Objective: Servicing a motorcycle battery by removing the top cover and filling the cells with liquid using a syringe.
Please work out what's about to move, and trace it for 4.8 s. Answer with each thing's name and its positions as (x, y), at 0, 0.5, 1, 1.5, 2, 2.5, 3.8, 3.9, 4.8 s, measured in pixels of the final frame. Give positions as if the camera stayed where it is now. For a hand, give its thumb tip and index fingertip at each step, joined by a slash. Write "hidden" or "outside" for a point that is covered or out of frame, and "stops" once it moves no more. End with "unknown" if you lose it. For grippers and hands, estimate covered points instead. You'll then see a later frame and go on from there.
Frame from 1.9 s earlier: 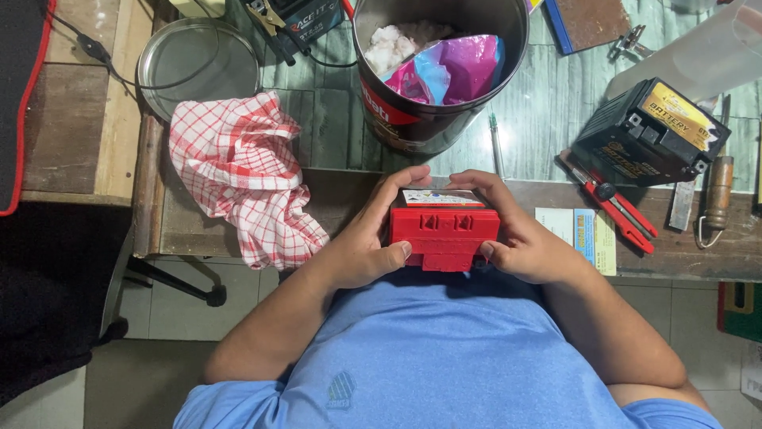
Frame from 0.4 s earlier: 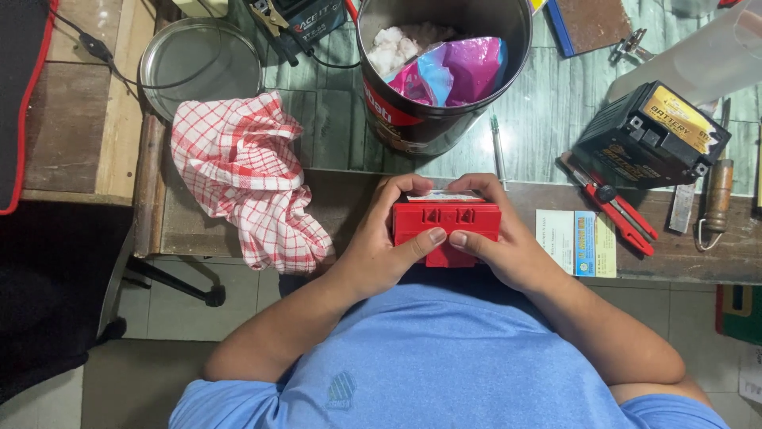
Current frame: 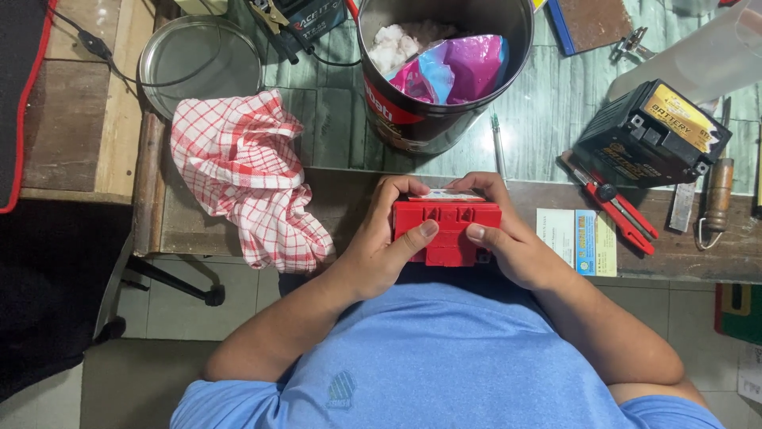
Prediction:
red-topped motorcycle battery: (446, 229) (445, 228) (446, 232) (446, 227) (445, 222) (441, 219) (419, 212) (427, 212) (550, 51)
left hand: (433, 224)/(423, 189) (448, 238)/(428, 196) (437, 230)/(426, 203) (422, 221)/(428, 192) (410, 207)/(426, 183) (408, 208)/(424, 181) (376, 193)/(392, 151) (374, 192)/(390, 150) (385, 199)/(392, 157)
right hand: (465, 230)/(457, 187) (465, 248)/(459, 186) (458, 250)/(458, 196) (464, 235)/(455, 189) (488, 245)/(460, 181) (446, 250)/(451, 185) (415, 248)/(410, 157) (427, 246)/(423, 159) (542, 99)/(542, 5)

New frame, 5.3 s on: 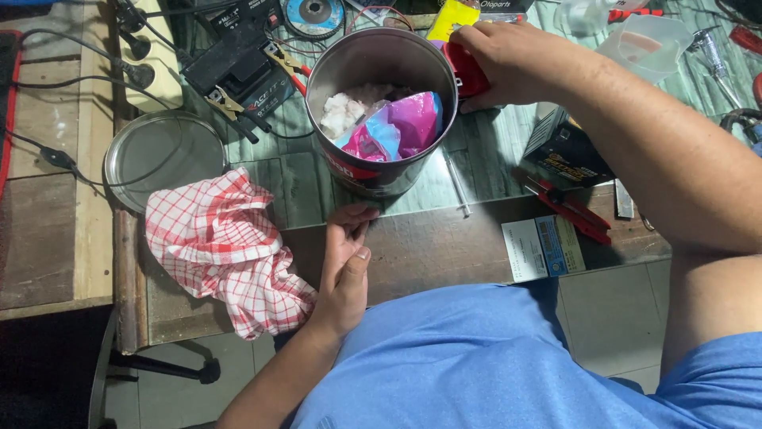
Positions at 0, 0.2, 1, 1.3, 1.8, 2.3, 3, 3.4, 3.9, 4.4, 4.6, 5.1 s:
red-topped motorcycle battery: (468, 72) (466, 70) (492, 74) stops
black motorcycle battery: (567, 149) (567, 149) (567, 149) (597, 149) (614, 169) (462, 261) (441, 264) (444, 262) (456, 259) (448, 259) stops
battery top cover with gold label: (601, 133) (601, 133) (601, 133) (612, 129) (626, 156) (461, 251) (437, 256) (441, 254) (460, 251) (448, 252) stops
red utility knife: (566, 205) (566, 205) (566, 205) (566, 205) (566, 205) (566, 205) (566, 205) (566, 205) (560, 199) (562, 231) (551, 239) (545, 237)
left hand: (366, 251)/(365, 210) (366, 251)/(366, 211) (377, 248)/(370, 212) (379, 246)/(373, 213) (384, 247)/(377, 211) (395, 261)/(392, 226) (416, 281)/(416, 236) (417, 276)/(415, 237) (455, 283)/(458, 238) (446, 281)/(447, 233) stops
right hand: (468, 113)/(457, 42) (465, 109)/(455, 26) (596, 155)/(652, 111) (576, 172)/(617, 118) (584, 187)/(642, 135) (461, 293)/(464, 220) (455, 299)/(446, 213) (491, 271)/(472, 223) (560, 222)/(569, 193) (574, 241)/(560, 212) (575, 253)/(550, 221) (580, 248)/(555, 219)

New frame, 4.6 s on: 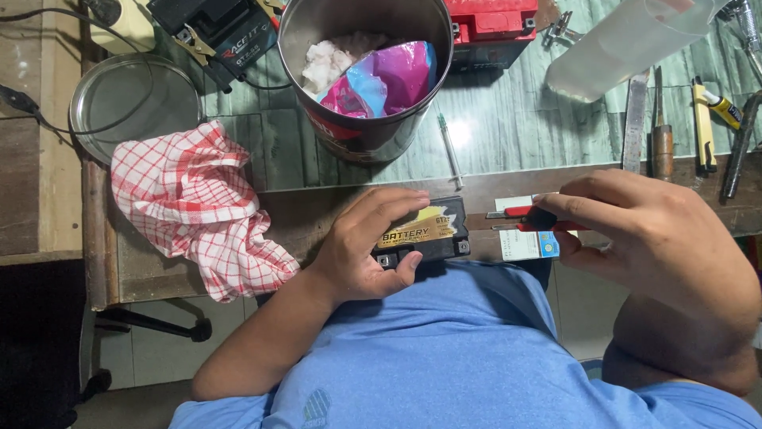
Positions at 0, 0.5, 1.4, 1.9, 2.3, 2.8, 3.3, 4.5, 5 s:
black motorcycle battery: (420, 234) (420, 233) (422, 235) (420, 235) (429, 233) (441, 236) (418, 232) stops
battery top cover with gold label: (419, 225) (419, 226) (420, 227) (420, 227) (427, 226) (454, 203) (379, 175) (485, 129) (457, 150)
red utility knife: (539, 218) (532, 216) (519, 215) (537, 215) (529, 218) (559, 172) (536, 154) hidden (508, 143)
left hand: (421, 255)/(425, 203) (418, 252)/(424, 204) (419, 254)/(425, 203) (422, 254)/(428, 207) (439, 238)/(434, 213) (431, 214)/(437, 202) (361, 193)/(368, 166) (384, 247)/(387, 224) (377, 242)/(381, 231)
right hand: (564, 235)/(540, 199) (569, 230)/(545, 196) (559, 236)/(561, 212) (544, 239)/(539, 216) (533, 237)/(517, 221) (569, 197)/(561, 176) (554, 171)/(547, 150) (516, 139)/(525, 100) (490, 222)/(483, 202)

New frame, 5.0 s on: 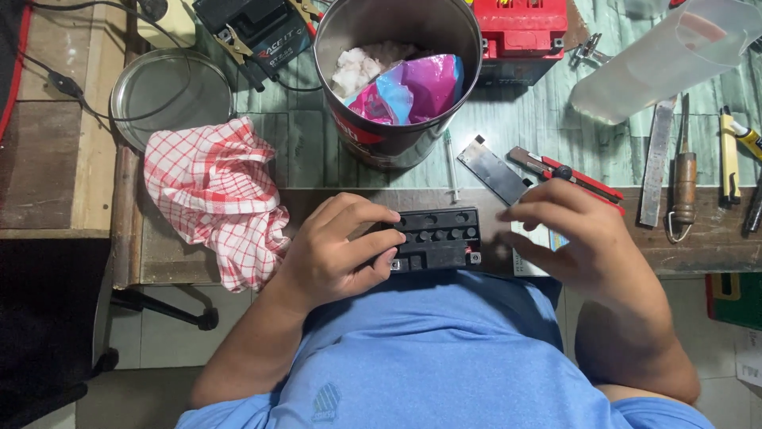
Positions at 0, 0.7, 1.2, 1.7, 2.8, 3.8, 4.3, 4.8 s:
left hand: (394, 246)/(399, 236) (375, 240)/(383, 246) (387, 230)/(386, 244) (395, 237)/(383, 242) (374, 195)/(358, 203) (405, 227)/(405, 236) (383, 208)/(397, 199) (380, 193)/(371, 198)
right hand: (506, 235)/(501, 216) (479, 231)/(493, 240) (482, 230)/(481, 237) (484, 235)/(477, 235) (470, 193)/(461, 185) (472, 238)/(457, 240) (493, 203)/(479, 201) (445, 186)/(440, 185)

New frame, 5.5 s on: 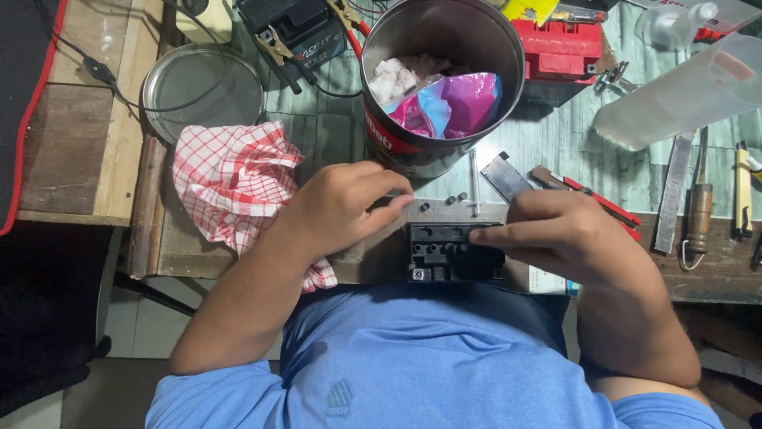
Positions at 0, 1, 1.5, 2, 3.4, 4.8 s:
thin clear syringe: (474, 181) (474, 181) (474, 181) (474, 181) (474, 181) (622, 271)
small black cell cap: (449, 248) hidden hidden hidden (397, 202) hidden
left hand: (410, 202)/(403, 191) (454, 239)/(439, 246) (431, 248)/(444, 251) (446, 249)/(449, 248) (408, 215)/(393, 210) (431, 210)/(429, 204)
right hand: (498, 243)/(474, 235) (481, 250)/(473, 253) (516, 206)/(514, 203) (506, 185)/(506, 181) (491, 212)/(478, 210) (616, 277)/(645, 268)

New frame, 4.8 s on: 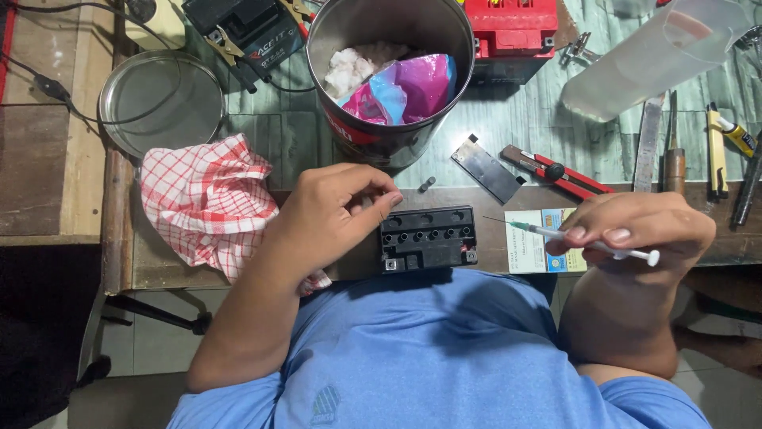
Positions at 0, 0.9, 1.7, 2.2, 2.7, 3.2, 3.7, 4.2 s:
thin clear syringe: (583, 242) (507, 219) (487, 227) (484, 232) (486, 232) (492, 224) (495, 224) (502, 221)
left hand: (395, 198)/(393, 193) (463, 246)/(496, 216) (471, 238)/(488, 213) (473, 238)/(477, 225) (478, 237)/(482, 206) (473, 241)/(485, 210) stops
right hand: (581, 249)/(608, 237) (507, 241)/(516, 218) (514, 234)/(508, 214) (514, 243)/(497, 230) (511, 245)/(502, 228) (536, 236)/(529, 210) (556, 233)/(550, 208) (547, 208)/(603, 205)

